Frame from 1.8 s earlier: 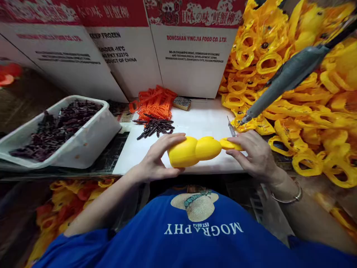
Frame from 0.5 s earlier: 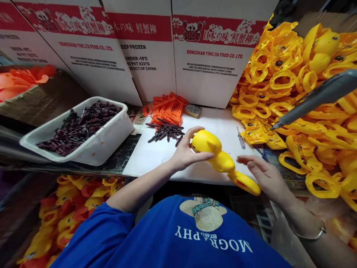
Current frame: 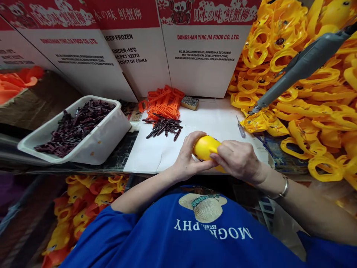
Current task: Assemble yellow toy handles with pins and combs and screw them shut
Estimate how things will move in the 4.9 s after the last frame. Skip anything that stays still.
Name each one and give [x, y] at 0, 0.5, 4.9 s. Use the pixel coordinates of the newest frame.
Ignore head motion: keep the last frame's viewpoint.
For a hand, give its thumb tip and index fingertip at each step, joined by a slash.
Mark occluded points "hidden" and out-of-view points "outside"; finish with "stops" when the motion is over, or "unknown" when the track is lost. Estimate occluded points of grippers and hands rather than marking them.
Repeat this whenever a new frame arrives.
left hand: [218, 164]/[206, 137] [200, 152]/[185, 135] [239, 175]/[234, 172]
right hand: [213, 155]/[219, 161] [224, 162]/[226, 150] unknown

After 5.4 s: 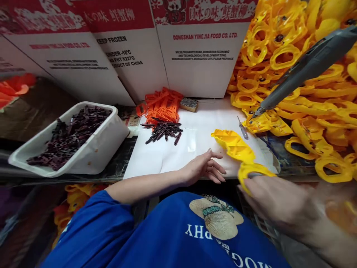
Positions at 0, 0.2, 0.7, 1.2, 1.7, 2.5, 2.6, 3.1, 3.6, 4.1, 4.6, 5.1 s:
dark plastic pin: hidden hidden [177, 140] [178, 139] [181, 129] [198, 126] [196, 124] [201, 127] [197, 119] [204, 136] stops
dark plastic pin: hidden hidden hidden [178, 123] [211, 131] [212, 131] [216, 128] [213, 128] [216, 127] [214, 135] stops
left hand: [216, 152]/[222, 161] [204, 158]/[201, 156] [173, 138]/[173, 140] [175, 142]/[176, 144] [188, 137]/[184, 129] [212, 130]/[204, 129] [211, 129]/[203, 128] [210, 130]/[205, 132] [202, 122]/[203, 122] [198, 136]/[206, 133] stops

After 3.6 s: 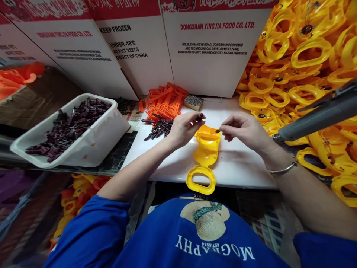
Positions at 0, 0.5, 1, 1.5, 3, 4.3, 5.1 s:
dark plastic pin: [198, 120] [205, 137] [204, 140] [203, 139] [202, 130] [197, 134] [197, 135]
dark plastic pin: [219, 130] [215, 136] [213, 137] [213, 137] [208, 131] [202, 136] [202, 136]
left hand: [204, 123]/[205, 123] [199, 138]/[208, 135] [197, 140]/[206, 136] [197, 139]/[205, 135] [205, 133]/[205, 129] [198, 130]/[199, 131] [200, 134]/[200, 135]
right hand: [216, 128]/[222, 129] [218, 135]/[218, 137] [217, 136]/[218, 138] [220, 136]/[217, 138] [212, 132]/[208, 133] [211, 145]/[213, 130] [213, 145]/[211, 130]

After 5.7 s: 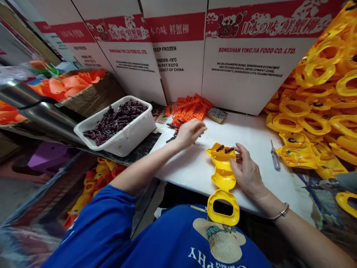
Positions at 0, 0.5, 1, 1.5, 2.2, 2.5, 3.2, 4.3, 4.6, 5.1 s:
yellow duck handle half shell: [224, 181] [222, 180] [223, 181] [223, 181] [219, 184] [218, 185] [218, 187] [217, 183] [218, 186] [220, 188]
orange comb lever: hidden hidden [199, 98] [236, 159] [238, 181] [234, 179] [231, 184] [220, 184] [220, 185] [219, 187]
left hand: [207, 130]/[205, 130] [201, 117]/[200, 112] [191, 110]/[192, 110] [228, 162]/[227, 148] [212, 156]/[216, 152] [211, 156]/[215, 152] [210, 157]/[214, 154] [217, 157]/[217, 149] [220, 159]/[221, 154] [220, 162]/[221, 156]
right hand: [231, 159]/[234, 144] [228, 159]/[231, 144] [235, 160]/[244, 142] [254, 169]/[241, 156] [240, 185]/[230, 173] [235, 181]/[226, 169] [231, 183]/[223, 173] [219, 184]/[218, 171] [216, 192]/[218, 179] [218, 201]/[215, 188]

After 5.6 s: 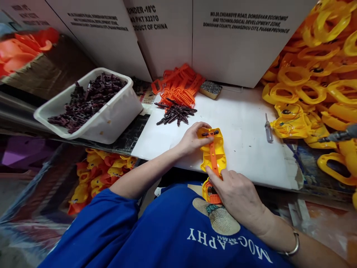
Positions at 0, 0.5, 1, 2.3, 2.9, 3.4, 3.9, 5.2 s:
yellow duck handle half shell: [214, 162] [198, 150] [161, 142] [164, 139] [155, 139] [157, 137] [167, 136] [203, 152]
orange comb lever: [214, 165] [201, 153] [164, 147] [167, 143] [159, 143] [162, 141] [171, 141] [205, 161]
dark plastic pin: [205, 134] [191, 123] [148, 119] [152, 117] [138, 121] [143, 117] [157, 110] [203, 123]
dark plastic pin: [215, 132] [199, 120] [153, 114] [155, 112] [141, 113] [145, 110] [160, 104] [214, 123]
small metal spring: hidden hidden hidden hidden hidden hidden [187, 116] [210, 137]
left hand: [214, 139]/[210, 131] [195, 133]/[191, 124] [160, 127]/[159, 121] [163, 125]/[164, 122] [151, 125]/[153, 122] [154, 123]/[154, 120] [168, 120]/[167, 113] [213, 144]/[210, 134]
right hand: [221, 178]/[208, 167] [201, 166]/[209, 139] [197, 121]/[193, 120] [188, 110]/[182, 111] [182, 116]/[177, 117] [168, 115]/[170, 121] [185, 112]/[190, 114] [210, 136]/[211, 140]

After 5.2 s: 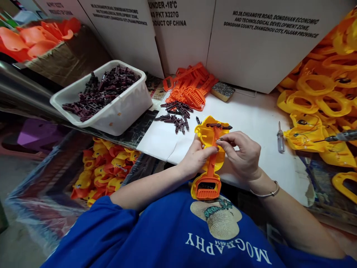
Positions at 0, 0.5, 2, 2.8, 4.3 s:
small metal spring: [219, 140] [218, 135] [218, 145] [220, 142] [212, 137]
left hand: [221, 147]/[219, 137] [220, 145]/[213, 130] [221, 146]/[212, 134] [221, 148]/[212, 131] [209, 149]/[193, 122]
right hand: [219, 139]/[220, 144] [217, 133]/[219, 137] [215, 149]/[218, 149] [217, 144]/[221, 146] [217, 139]/[213, 137]

